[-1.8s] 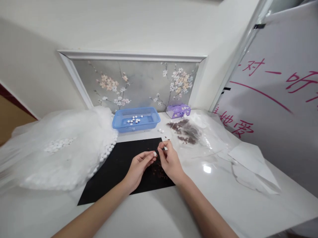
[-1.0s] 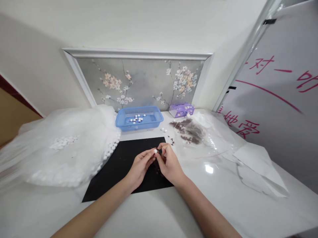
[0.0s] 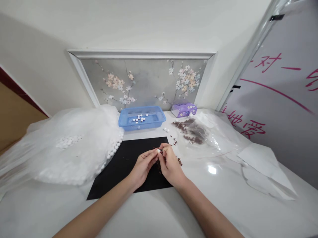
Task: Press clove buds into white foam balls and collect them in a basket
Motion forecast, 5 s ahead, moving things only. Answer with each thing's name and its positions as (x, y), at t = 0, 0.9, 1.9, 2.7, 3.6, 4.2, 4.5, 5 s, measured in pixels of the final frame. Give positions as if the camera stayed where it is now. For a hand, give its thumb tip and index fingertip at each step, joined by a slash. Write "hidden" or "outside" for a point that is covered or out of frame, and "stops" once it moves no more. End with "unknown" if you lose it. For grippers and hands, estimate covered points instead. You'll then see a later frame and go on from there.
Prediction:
white foam ball: hidden hidden hidden (151, 139) (149, 156) (151, 157) stops
left hand: (158, 151)/(160, 151) (156, 151)/(158, 148) (151, 122)/(155, 120) (150, 141)/(152, 141) (150, 157)/(150, 154) (151, 160)/(152, 156) (151, 160)/(152, 158) (152, 163)/(152, 161)
right hand: (161, 153)/(163, 156) (163, 164)/(161, 162) (158, 160)/(159, 163) (159, 164)/(156, 167) (157, 156)/(156, 159) (154, 155)/(156, 159) (154, 156)/(157, 159) (153, 158)/(157, 161)

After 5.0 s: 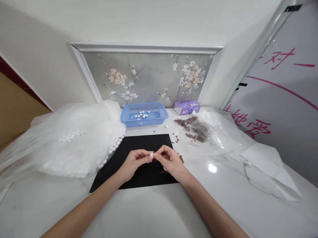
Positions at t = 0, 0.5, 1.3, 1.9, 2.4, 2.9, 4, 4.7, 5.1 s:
white foam ball: hidden hidden (140, 135) (134, 147) (128, 141) (128, 141) (125, 140) stops
left hand: (153, 158)/(154, 156) (137, 112)/(135, 109) (127, 143)/(130, 137) (130, 146)/(133, 144) (126, 143)/(128, 141) (126, 143)/(127, 140) stops
right hand: (154, 153)/(159, 157) (162, 144)/(165, 148) (140, 137)/(139, 133) (152, 131)/(149, 131) (131, 132)/(132, 134) (126, 137)/(127, 139) (124, 142)/(123, 141) (124, 144)/(125, 141) (123, 144)/(126, 143)

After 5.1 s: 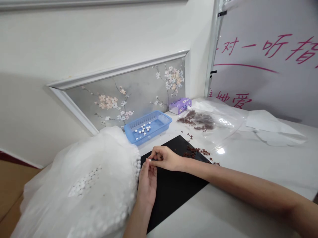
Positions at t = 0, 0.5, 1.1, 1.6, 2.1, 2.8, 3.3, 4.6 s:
white foam ball: (150, 160) (150, 159) (149, 159) (145, 161) (142, 157) (146, 156) (150, 124) hidden
left hand: (149, 160)/(149, 159) (148, 161)/(149, 159) (147, 159)/(147, 158) (138, 158)/(147, 156) (141, 158)/(143, 163) (146, 157)/(143, 162) (150, 161)/(157, 168) (169, 166)/(171, 164)
right hand: (150, 164)/(152, 161) (150, 163)/(150, 154) (152, 162)/(149, 156) (147, 166)/(146, 160) (149, 158)/(142, 152) (150, 165)/(152, 158) (150, 128)/(150, 127) (174, 169)/(167, 168)

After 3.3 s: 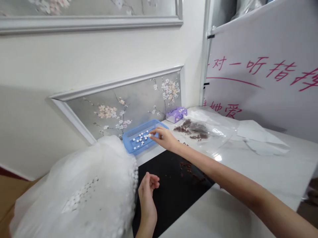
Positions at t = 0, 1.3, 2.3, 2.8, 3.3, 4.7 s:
white foam ball: hidden (171, 178) (169, 174) stops
left hand: (150, 172)/(156, 179) (168, 177)/(169, 175) (170, 175)/(168, 170) (166, 174)/(166, 170) (168, 174)/(167, 175) (166, 175)/(165, 171)
right hand: (150, 139)/(149, 137) (173, 180)/(166, 179) (184, 169)/(183, 174) (170, 166)/(169, 168) (169, 170)/(169, 173) (169, 177)/(167, 170)

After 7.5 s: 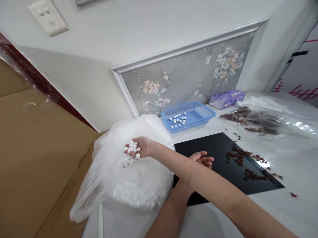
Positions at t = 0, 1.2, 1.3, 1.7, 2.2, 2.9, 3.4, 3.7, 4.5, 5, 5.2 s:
handful of white foam balls: (133, 149) (186, 134) (192, 136) (197, 141) (203, 144) (215, 149) stops
white foam ball: hidden hidden hidden hidden hidden hidden (194, 146) (196, 146) (201, 148) stops
left hand: (201, 153)/(205, 153) (201, 153)/(205, 154) (200, 153)/(205, 153) (192, 150)/(197, 152) (187, 150)/(190, 145) (189, 149)/(189, 144) (194, 148)/(192, 141) (197, 149)/(194, 143) (202, 152)/(203, 147) stops
right hand: (132, 142)/(127, 144) (180, 128)/(175, 131) (186, 131)/(182, 133) (189, 135)/(186, 139) (187, 153)/(181, 148) (219, 142)/(212, 144) (211, 143)/(209, 143) (209, 144)/(205, 145) (207, 148)/(208, 149) (206, 152)/(207, 151) (207, 152)/(209, 154)

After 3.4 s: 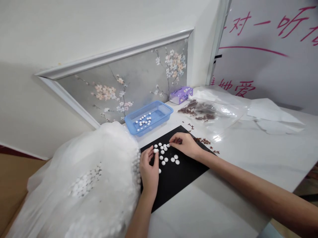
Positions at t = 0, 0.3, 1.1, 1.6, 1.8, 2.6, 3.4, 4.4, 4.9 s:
white foam ball: (156, 151) (158, 150) (162, 152) (162, 152) (162, 152) (163, 152) (163, 151) (162, 152) (159, 148)
left hand: (156, 153)/(154, 147) (159, 153)/(157, 148) (163, 156)/(164, 150) (163, 156)/(163, 152) (163, 156)/(163, 152) (164, 156)/(164, 151) (163, 155)/(163, 153) (162, 154)/(160, 153) (155, 152)/(152, 150)
right hand: (171, 143)/(169, 143) (169, 145)/(166, 147) (166, 150)/(167, 151) (166, 155)/(166, 154) (166, 154)/(168, 156) (167, 154)/(167, 156) (165, 154)/(163, 153) (164, 154)/(164, 153) (160, 150)/(161, 148)

